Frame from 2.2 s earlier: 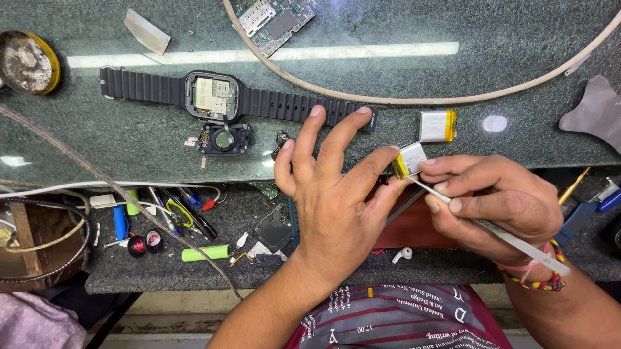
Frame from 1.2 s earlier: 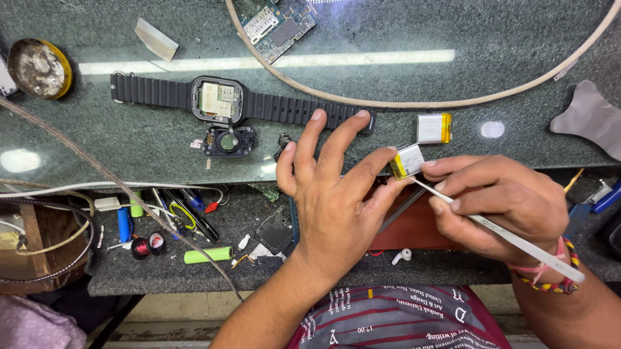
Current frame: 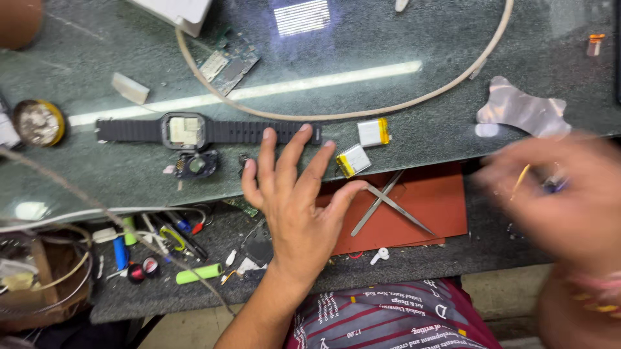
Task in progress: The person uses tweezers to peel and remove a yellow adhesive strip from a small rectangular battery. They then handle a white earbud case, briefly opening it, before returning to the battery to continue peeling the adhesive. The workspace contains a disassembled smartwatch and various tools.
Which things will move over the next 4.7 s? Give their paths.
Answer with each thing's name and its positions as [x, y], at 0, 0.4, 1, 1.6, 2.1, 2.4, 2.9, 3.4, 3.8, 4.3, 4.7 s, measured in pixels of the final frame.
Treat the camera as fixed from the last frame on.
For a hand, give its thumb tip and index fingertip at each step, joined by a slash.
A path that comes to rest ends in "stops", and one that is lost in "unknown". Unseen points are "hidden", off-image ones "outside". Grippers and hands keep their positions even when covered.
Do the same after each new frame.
white earbud case: hidden hidden [509, 246] [405, 232] [403, 233] [405, 236] [404, 241] [399, 235] [406, 229] [409, 232] [445, 223]
left hand: [365, 188]/[333, 148] [373, 206]/[340, 164] [103, 236]/[88, 228] [166, 222]/[158, 215] [393, 258]/[386, 215] [397, 259]/[391, 223] [389, 265]/[395, 263] [377, 248]/[379, 250] [394, 265]/[405, 258] [393, 250]/[385, 207] [412, 257]/[401, 218]

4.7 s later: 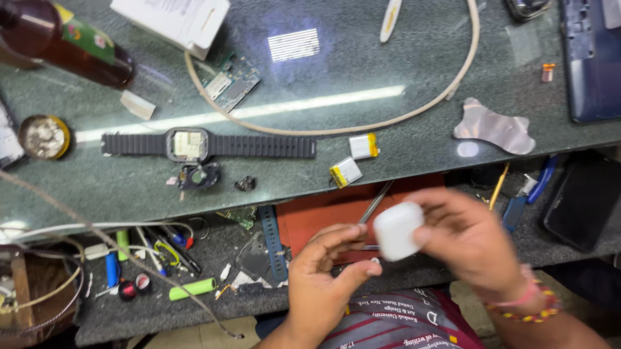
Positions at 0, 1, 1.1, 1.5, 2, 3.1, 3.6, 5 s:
metal tweezers: [374, 206] [374, 206] [374, 206] [359, 221] [465, 207] [396, 211] [395, 207] [420, 219]
left hand: [374, 267]/[359, 232] [327, 224]/[319, 207] [337, 215]/[326, 193] [349, 195]/[333, 159] [345, 189]/[329, 156] stops
right hand: [421, 235]/[409, 204] [516, 143]/[528, 137] [469, 160]/[478, 154] [381, 219]/[367, 203] [410, 223]/[432, 208] [366, 206]/[382, 198] [364, 201]/[383, 194] [390, 220]/[400, 222]

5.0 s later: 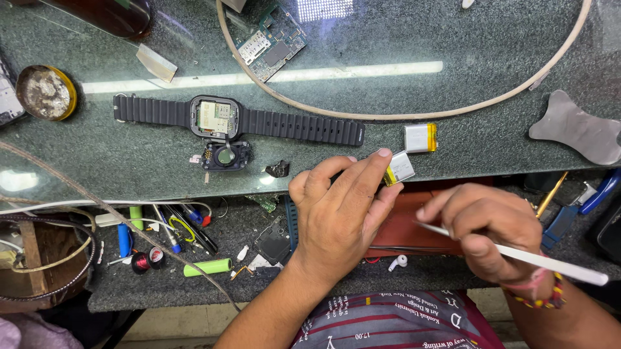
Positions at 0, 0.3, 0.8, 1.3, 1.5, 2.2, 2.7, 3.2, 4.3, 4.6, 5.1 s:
metal tweezers: [408, 248] [408, 248] [408, 255] [504, 219] [487, 223] [470, 235] [456, 240] [439, 237] [392, 243] [405, 240] [443, 228]
metal tweezers: [514, 253] [432, 210] [438, 213] hidden hidden hidden hidden hidden hidden hidden hidden
left hand: [397, 188]/[386, 150] [397, 186]/[387, 148] [399, 191]/[388, 152] [398, 188]/[387, 150] [397, 190]/[386, 151] [398, 192]/[387, 153] [398, 193]/[386, 154] [395, 192]/[385, 153] [379, 195]/[370, 144] [382, 195]/[367, 143] [392, 192]/[358, 138]
right hand: [448, 232]/[455, 233] [429, 228]/[444, 214] [439, 268]/[427, 251] [432, 209]/[462, 209] [419, 204]/[446, 204] [412, 205]/[435, 211] [408, 214]/[423, 219] [408, 211]/[414, 215] [408, 207]/[408, 190] [413, 202]/[404, 181] [407, 194]/[404, 172]

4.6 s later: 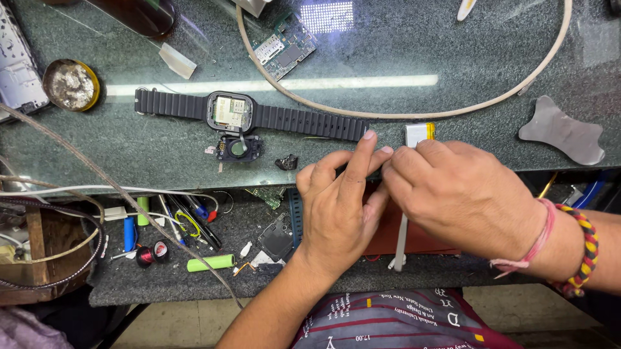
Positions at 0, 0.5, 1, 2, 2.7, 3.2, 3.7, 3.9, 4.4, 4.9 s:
small silver battery with yellow tape: [394, 160] [390, 168] [388, 171] [397, 166] stops
metal tweezers: [403, 228] [437, 215] [428, 214] [461, 224] [425, 224] [426, 224] [462, 207] [453, 218] [455, 218] [457, 211]
left hand: [381, 187]/[370, 134] [391, 183]/[362, 130] [389, 184]/[358, 128] [394, 184]/[357, 128] [389, 185]/[360, 129] [387, 186]/[363, 133] [385, 185]/[362, 131] [387, 185]/[356, 128] [388, 185]/[357, 130] [388, 188]/[363, 133]
right hand: [410, 192]/[402, 172] [404, 184]/[402, 164] [400, 182]/[394, 159] [407, 197]/[425, 192] [399, 206]/[398, 205] [396, 203]/[391, 202] [404, 190]/[405, 182] [401, 193]/[405, 189] [404, 200]/[410, 197] [406, 200]/[407, 195]

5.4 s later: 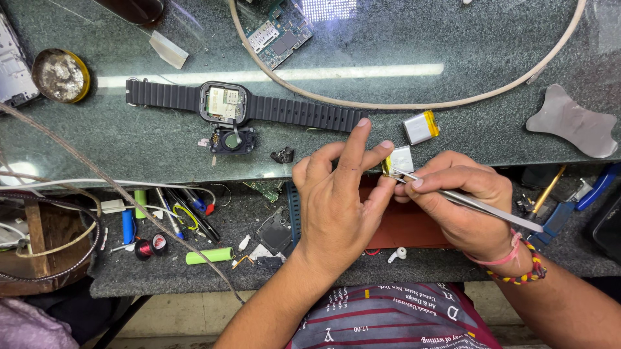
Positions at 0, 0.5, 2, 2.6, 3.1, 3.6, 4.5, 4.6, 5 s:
small silver battery with yellow tape: [398, 161] [398, 163] [408, 167] [432, 207] [440, 250] [440, 262] [437, 266] [439, 267] [444, 271]
metal tweezers: [469, 201] [468, 197] [487, 198] [504, 197] [524, 267] [523, 295] [509, 299] [510, 300] [507, 309]
left hand: [392, 179]/[365, 122] [392, 180]/[373, 126] [394, 185]/[397, 161] [418, 224]/[418, 211] [424, 255]/[426, 239] [423, 257]/[428, 249] [419, 260]/[427, 255] [419, 262]/[427, 256] [428, 265]/[433, 258]
right hand: [412, 189]/[413, 186] [412, 191]/[411, 187] [420, 187]/[425, 182] [461, 212]/[471, 199] [464, 265]/[488, 253] [459, 278]/[487, 276] [456, 295]/[476, 286] [460, 299]/[479, 289] [452, 298]/[479, 296]

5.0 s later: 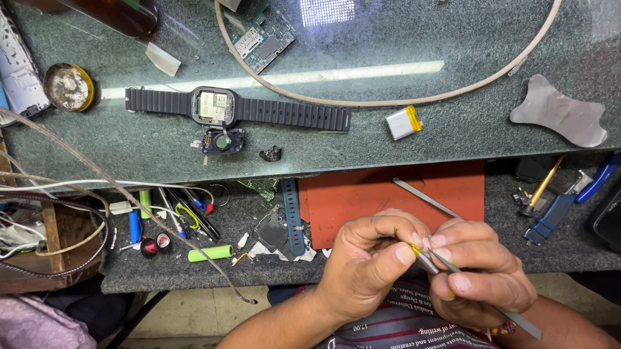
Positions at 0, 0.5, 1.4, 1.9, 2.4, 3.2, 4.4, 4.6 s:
small silver battery with yellow tape: [424, 259] [415, 257] [421, 261] [413, 265] [416, 272] [418, 277] [416, 241] [412, 232]
metal tweezers: [483, 294] [481, 285] [501, 274] [501, 279] [494, 284] [500, 281] [481, 261] [484, 242]
left hand: [409, 253]/[414, 247] [398, 252]/[407, 248] [404, 256]/[410, 250] [399, 258]/[405, 251] [402, 265]/[410, 258] [403, 269]/[411, 261] [404, 249]/[408, 234] [399, 245]/[404, 226]
right hand: [433, 285]/[455, 280] [438, 287]/[449, 274] [467, 276]/[474, 251] [455, 272]/[462, 257] [452, 284]/[460, 267] [455, 283]/[459, 265] [420, 242]/[426, 222] [418, 236]/[417, 217]

